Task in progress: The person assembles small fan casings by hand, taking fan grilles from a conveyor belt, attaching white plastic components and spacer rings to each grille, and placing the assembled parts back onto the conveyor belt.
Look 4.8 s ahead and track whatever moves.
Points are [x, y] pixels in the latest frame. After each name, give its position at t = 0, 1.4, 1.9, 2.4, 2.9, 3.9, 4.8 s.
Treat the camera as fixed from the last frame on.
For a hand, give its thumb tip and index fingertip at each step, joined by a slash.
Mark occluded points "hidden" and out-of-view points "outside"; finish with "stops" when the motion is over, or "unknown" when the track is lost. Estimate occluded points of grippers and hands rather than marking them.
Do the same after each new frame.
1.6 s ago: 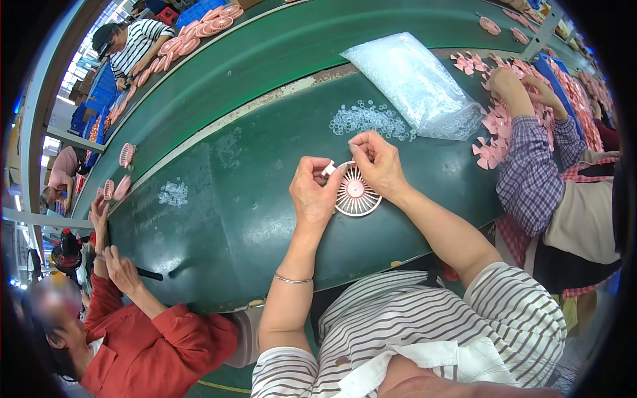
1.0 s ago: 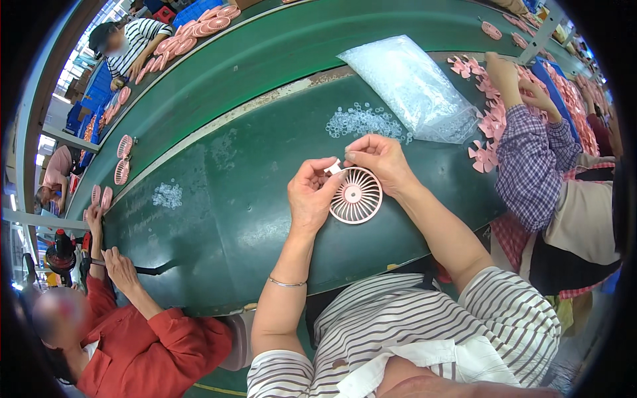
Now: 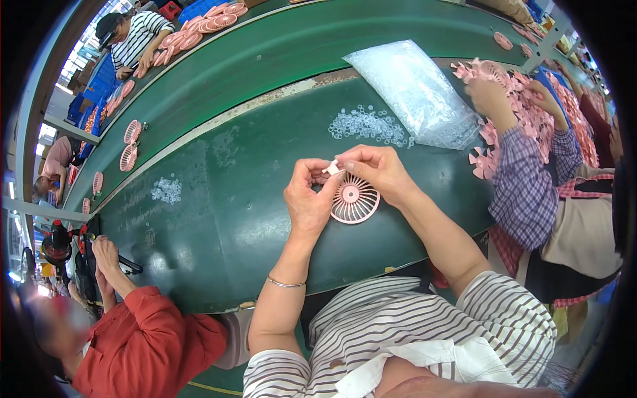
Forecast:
pink fan grille: [352, 196] [343, 182] [394, 136] [500, 102] stops
left hand: [341, 172]/[328, 165] [321, 163]/[313, 151] [353, 115]/[345, 105] [352, 145]/[347, 132] [347, 171]/[340, 159] [347, 166]/[344, 167] [347, 169]/[343, 169]
right hand: [346, 166]/[340, 162] [374, 140]/[379, 135] [364, 140]/[364, 135] [351, 144]/[349, 149] [342, 160]/[347, 172] [347, 157]/[351, 173] [348, 156]/[352, 169]

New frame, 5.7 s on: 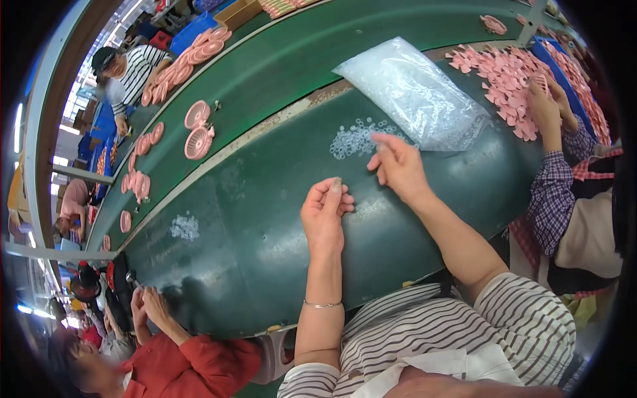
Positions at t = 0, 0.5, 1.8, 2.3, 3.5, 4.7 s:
pink fan grille: [198, 142] [198, 142] [198, 142] [198, 142] [281, 136] [322, 214]
left hand: [335, 184]/[337, 181] [345, 191]/[344, 189] [339, 186]/[341, 187] [340, 183]/[347, 188] [293, 152]/[283, 160] [315, 195]/[298, 184]
right hand: [372, 154]/[364, 153] [351, 188]/[349, 190] [348, 184]/[344, 184] [352, 187]/[349, 186] [357, 167]/[359, 174] [356, 170]/[356, 172]

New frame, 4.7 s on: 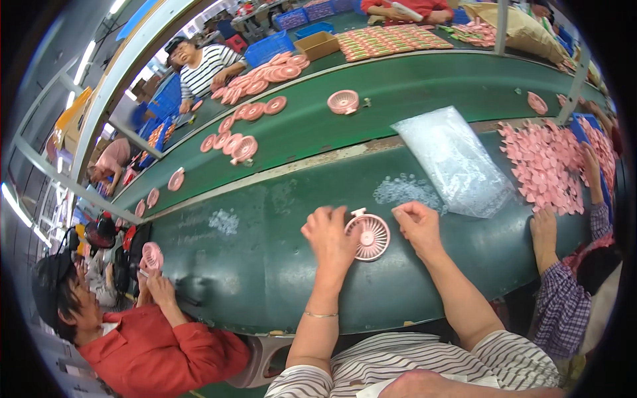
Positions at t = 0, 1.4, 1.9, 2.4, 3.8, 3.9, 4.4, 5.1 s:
pink fan grille: [366, 237] [396, 254] [396, 251] [391, 252] [371, 256] [352, 244] [429, 182] [455, 194]
left hand: [358, 223]/[347, 210] [382, 241]/[377, 224] [387, 235]/[381, 223] [389, 234]/[381, 222] [361, 231]/[356, 217] [340, 217]/[335, 207] [415, 156]/[406, 151] [380, 115]/[378, 111]
right hand: [396, 211]/[395, 213] [398, 218]/[396, 213] [395, 220]/[393, 216] [394, 219]/[393, 213] [379, 227]/[375, 226] [387, 224]/[378, 226] [352, 255]/[350, 257] [330, 259]/[329, 258]

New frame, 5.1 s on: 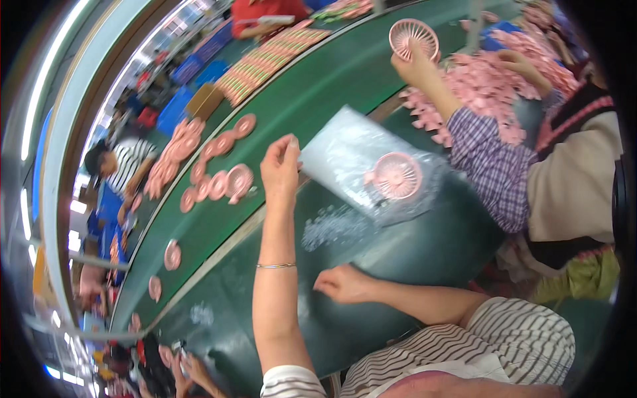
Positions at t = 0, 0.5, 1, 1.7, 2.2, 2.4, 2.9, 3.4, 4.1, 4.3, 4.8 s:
pink fan grille: [413, 40] [466, 57] [463, 53] [283, 225] [329, 295] [329, 295] [329, 295] [333, 290] [344, 296] [345, 300] [361, 295]
pink fan grille: [239, 181] [239, 181] [239, 181] [239, 181] [239, 181] [283, 143] [242, 248] [241, 261] stops
left hand: [298, 140]/[296, 136] [464, 56]/[437, 58] [456, 59]/[447, 61] [265, 207]/[263, 198] [276, 201]/[265, 186] [277, 164]/[268, 155] [249, 274]/[232, 260] [313, 294]/[305, 289] [323, 287]/[312, 275] [326, 289]/[315, 279] [341, 283]/[332, 273]
right hand: [320, 287]/[319, 286] [368, 239]/[352, 223] [365, 210]/[356, 199] [319, 266]/[319, 268] [334, 240]/[334, 240] [350, 218]/[351, 219] [346, 235]/[347, 229] [347, 229]/[350, 224] [350, 243]/[352, 241] [346, 249]/[344, 244] [342, 247]/[338, 242]

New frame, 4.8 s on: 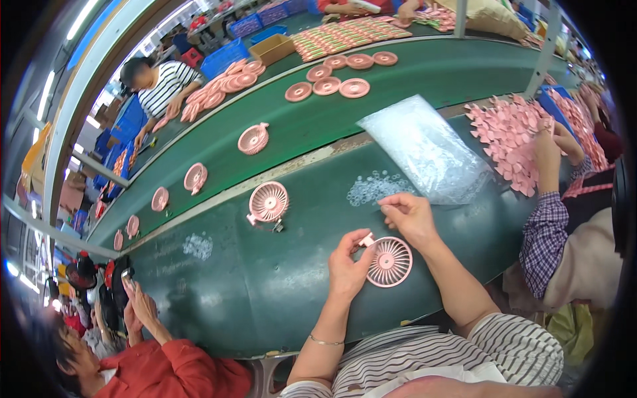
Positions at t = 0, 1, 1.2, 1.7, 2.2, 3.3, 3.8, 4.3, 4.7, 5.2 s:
pink fan grille: [387, 262] [395, 249] [395, 254] [390, 255] [386, 250] [448, 143] stops
pink fan grille: [253, 139] [253, 139] [253, 139] [253, 139] [253, 139] [253, 139] [344, 213] [346, 245] [380, 241] [389, 251]
left hand: [372, 244]/[366, 232] [382, 235]/[365, 228] [383, 238]/[365, 229] [378, 240]/[360, 227] [365, 236]/[356, 225] [310, 133]/[304, 116] [363, 209]/[357, 215] [329, 245]/[307, 236] [357, 230]/[348, 224] [370, 246]/[363, 236]
right hand: [384, 208]/[381, 203] [384, 221]/[382, 215] [384, 224]/[382, 218] [384, 232]/[376, 222] [384, 216]/[374, 204] [389, 203]/[388, 196] [392, 194]/[393, 191] [394, 190]/[398, 188] [391, 195]/[393, 193] [375, 221]/[375, 218]

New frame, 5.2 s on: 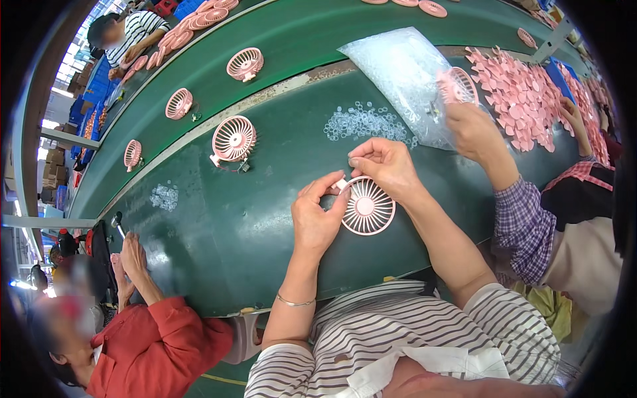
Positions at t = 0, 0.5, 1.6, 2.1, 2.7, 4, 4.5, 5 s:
pink fan grille: [366, 205] [351, 212] [342, 213] [367, 107] [466, 92] stops
pink fan grille: [245, 64] [245, 64] [245, 64] [245, 64] [308, 43] [361, 196] [363, 194] [358, 210]
left hand: [345, 191]/[338, 180] [341, 190]/[334, 189] [330, 187]/[322, 188] [330, 85]/[320, 89] [302, 51]/[299, 64] [341, 179]/[331, 163] [346, 176]/[334, 167] [341, 189]/[330, 180]
right hand: [352, 163]/[352, 159] [352, 170]/[352, 165] [345, 180]/[329, 159] [368, 154]/[372, 148] [363, 161]/[370, 157] [362, 154]/[361, 151] [358, 152]/[359, 146] [353, 165]/[354, 161]

